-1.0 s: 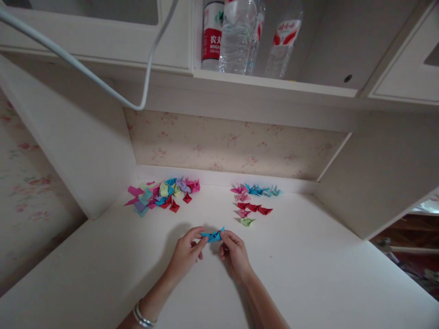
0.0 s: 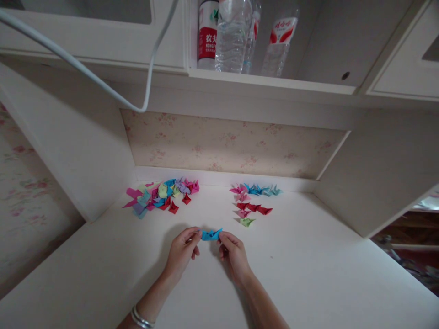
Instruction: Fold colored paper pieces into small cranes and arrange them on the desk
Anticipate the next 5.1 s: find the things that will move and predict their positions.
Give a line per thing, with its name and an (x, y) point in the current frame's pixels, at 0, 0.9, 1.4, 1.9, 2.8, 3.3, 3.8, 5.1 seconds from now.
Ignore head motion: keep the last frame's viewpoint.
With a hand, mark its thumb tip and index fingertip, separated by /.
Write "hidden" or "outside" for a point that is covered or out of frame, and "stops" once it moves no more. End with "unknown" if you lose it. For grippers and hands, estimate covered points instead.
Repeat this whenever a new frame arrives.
blue paper crane: (211, 236) (278, 220) (277, 212) stops
red paper crane: (186, 199) (186, 199) (186, 199) (186, 199) (186, 199) (186, 199) (184, 201) (202, 235)
left hand: (202, 233)/(202, 230) (273, 213)/(271, 214) (272, 206)/(270, 206) (274, 203)/(272, 202) (197, 238)/(188, 244) stops
right hand: (222, 233)/(218, 239) (220, 250)/(217, 255) unknown

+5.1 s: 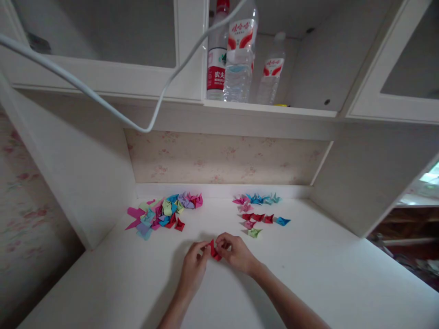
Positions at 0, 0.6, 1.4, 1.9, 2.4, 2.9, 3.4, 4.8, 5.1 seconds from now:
red paper crane: (215, 251) (221, 252) (221, 252) (221, 252) (222, 253) (222, 253) (223, 252) (294, 224) (290, 222)
right hand: (217, 246)/(215, 245) (231, 244)/(225, 250) (229, 247)/(225, 254) (229, 247)/(226, 254) (229, 247)/(225, 255) (230, 247)/(226, 255) (230, 247)/(226, 252) (299, 219)/(297, 223) (294, 219)/(292, 221)

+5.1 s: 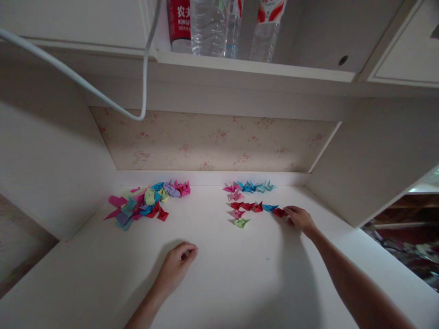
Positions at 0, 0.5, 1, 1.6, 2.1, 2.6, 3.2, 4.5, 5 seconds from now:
red paper crane: (163, 215) (163, 215) (163, 215) (159, 213) (204, 245) stops
left hand: (198, 250)/(199, 253) (197, 250)/(199, 253) (188, 245)/(191, 246) (164, 221)/(163, 218) (193, 246)/(193, 236) (198, 247)/(199, 244) (196, 247)/(196, 237) (196, 246)/(195, 234) (198, 247)/(196, 237)
right hand: (286, 209)/(283, 211) (288, 208)/(286, 209) (291, 216)/(288, 216) (212, 253)/(206, 253) (214, 248)/(212, 237) (215, 243)/(209, 247) stops

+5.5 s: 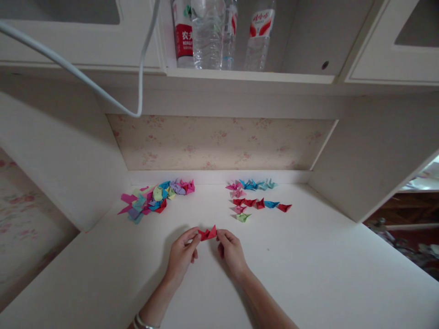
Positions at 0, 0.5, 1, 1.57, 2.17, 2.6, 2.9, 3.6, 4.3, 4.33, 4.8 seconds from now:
red paper crane: (208, 234) (226, 212) (251, 204) (250, 209) stops
left hand: (201, 234)/(199, 228) (221, 214)/(218, 213) (247, 205)/(249, 206) (246, 207)/(246, 208) (242, 205)/(243, 206) (201, 230)/(201, 232) (191, 238)/(192, 241) stops
right hand: (220, 230)/(214, 237) (214, 235)/(210, 240) (216, 244)/(207, 243) (215, 245)/(206, 244) (215, 244)/(208, 246) (211, 240)/(207, 245) (209, 241)/(206, 247) (163, 204)/(163, 197) (157, 195)/(156, 195) (157, 194)/(156, 196) (161, 192)/(160, 192)

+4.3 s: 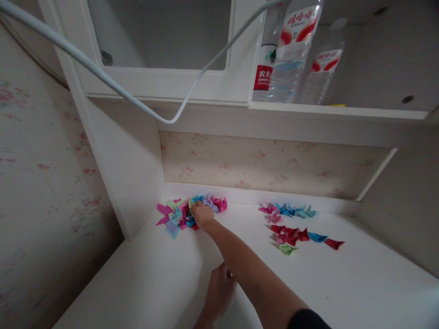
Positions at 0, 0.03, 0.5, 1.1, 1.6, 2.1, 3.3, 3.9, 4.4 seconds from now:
light green paper crane: (192, 207) (193, 207) (197, 209) (253, 264) (252, 268) stops
left hand: (235, 272)/(241, 275) (235, 273)/(241, 275) (237, 271)/(240, 272) (251, 274)/(249, 270) (250, 276)/(251, 276) (247, 271)/(249, 274) stops
right hand: (196, 210)/(194, 211) (196, 210)/(194, 211) (203, 208)/(201, 209) (259, 272)/(258, 266) (258, 277)/(255, 275) (257, 275)/(251, 277) (254, 281)/(254, 283) stops

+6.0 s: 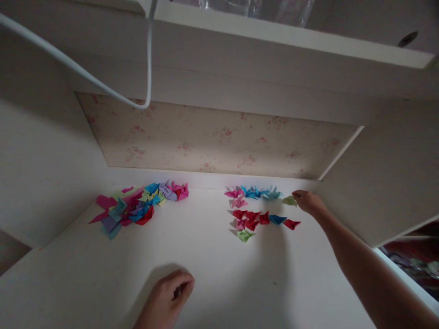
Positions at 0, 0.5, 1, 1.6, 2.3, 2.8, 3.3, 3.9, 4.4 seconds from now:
light green paper crane: (290, 201) (287, 195) stops
bright pink paper crane: (181, 191) (181, 191) (181, 191) (181, 191) (181, 191) (187, 193) (190, 226) (161, 224) (164, 223)
right hand: (295, 196)/(293, 195) (289, 191)/(288, 190) (285, 190)/(285, 186) unknown

